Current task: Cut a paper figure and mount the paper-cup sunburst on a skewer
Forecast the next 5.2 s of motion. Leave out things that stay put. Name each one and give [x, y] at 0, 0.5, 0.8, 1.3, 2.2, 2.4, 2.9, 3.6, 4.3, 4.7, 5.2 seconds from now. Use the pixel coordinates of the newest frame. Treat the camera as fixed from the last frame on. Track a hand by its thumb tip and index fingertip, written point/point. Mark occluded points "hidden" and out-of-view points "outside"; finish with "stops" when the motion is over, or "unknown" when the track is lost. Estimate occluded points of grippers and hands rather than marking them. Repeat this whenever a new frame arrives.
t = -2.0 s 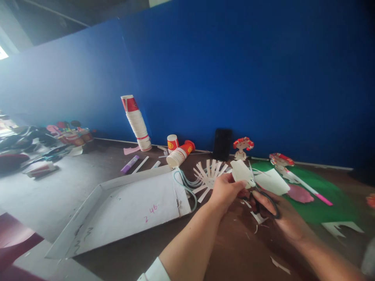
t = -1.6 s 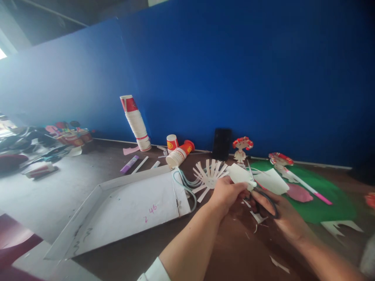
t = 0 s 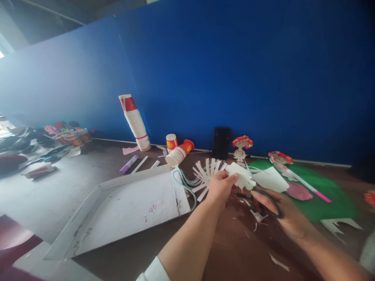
white paper figure cutout: [240, 175] [245, 178] [247, 179] [248, 179] [245, 177] [242, 176] [240, 176] [238, 175] stops
left hand: [240, 172]/[234, 181] [247, 178]/[242, 183] [251, 179]/[245, 185] [249, 182]/[247, 186] [244, 175]/[239, 185] [242, 172]/[237, 182] [248, 178]/[240, 178] [246, 176]/[239, 175] [244, 174]/[234, 173] stops
right hand: [251, 191]/[257, 206] [253, 188]/[260, 205] [254, 189]/[261, 207] [254, 191]/[261, 206] [252, 190]/[262, 207] [251, 191]/[257, 205] [249, 193]/[252, 202] [249, 193]/[255, 206] [249, 195]/[242, 191] [248, 195]/[241, 188] [246, 194]/[239, 187]

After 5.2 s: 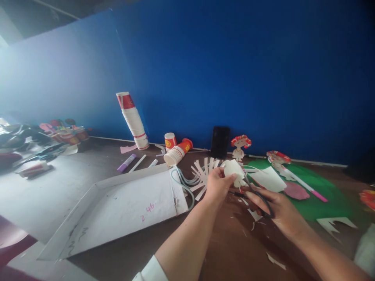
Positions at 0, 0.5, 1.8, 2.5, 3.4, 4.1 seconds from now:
left hand: [240, 174]/[231, 172] [238, 172]/[232, 176] [240, 175]/[237, 177] stops

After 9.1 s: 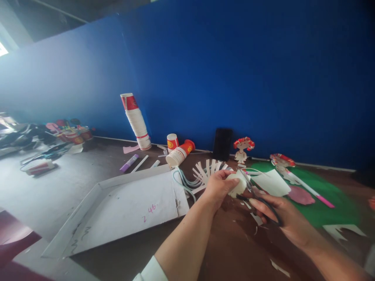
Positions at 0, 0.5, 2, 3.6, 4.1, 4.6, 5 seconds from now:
white paper figure cutout: [237, 183] [239, 184] [241, 185] [243, 188] [244, 188] [244, 186] [246, 189]
left hand: [243, 178]/[236, 174] [243, 180]/[237, 174] [245, 180]/[239, 181] [246, 180]/[240, 184] stops

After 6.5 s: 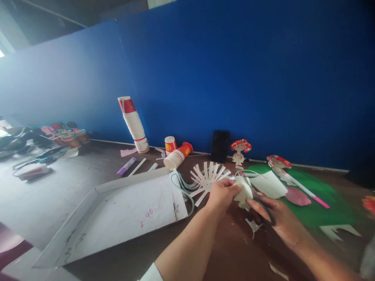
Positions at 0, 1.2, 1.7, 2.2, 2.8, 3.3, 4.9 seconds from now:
white paper figure cutout: [243, 191] [246, 193] [246, 186] [244, 185] [244, 184] [245, 185] [222, 169]
black-handled scissors: [257, 201] [266, 191] [268, 190] [268, 190] [268, 189] [269, 189] [264, 248]
left hand: [245, 184]/[240, 188] [249, 186]/[243, 189] [256, 194]/[249, 191] [246, 190]/[242, 190] [251, 192]/[244, 192] [252, 192]/[241, 193] [225, 175]/[222, 179]
right hand: [245, 202]/[254, 216] [252, 194]/[245, 184] [252, 191]/[248, 184] [251, 191]/[248, 183] [252, 191]/[250, 183] [254, 189]/[250, 182] [269, 257]/[266, 251]

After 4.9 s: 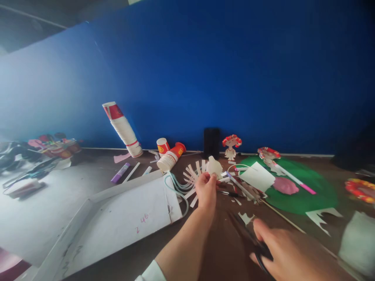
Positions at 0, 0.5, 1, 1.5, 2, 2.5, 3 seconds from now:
white paper figure cutout: [214, 167] [219, 169] [221, 170] stops
black-handled scissors: [253, 240] [223, 264] stops
slim black pen: [230, 194] [230, 194] [230, 194] [229, 191] [242, 213] [247, 219] [247, 219]
dark red pen: [246, 190] [246, 190] [246, 190] [246, 190] [246, 190] [246, 190] [239, 186]
left hand: [217, 173]/[215, 177] [221, 175]/[218, 178] stops

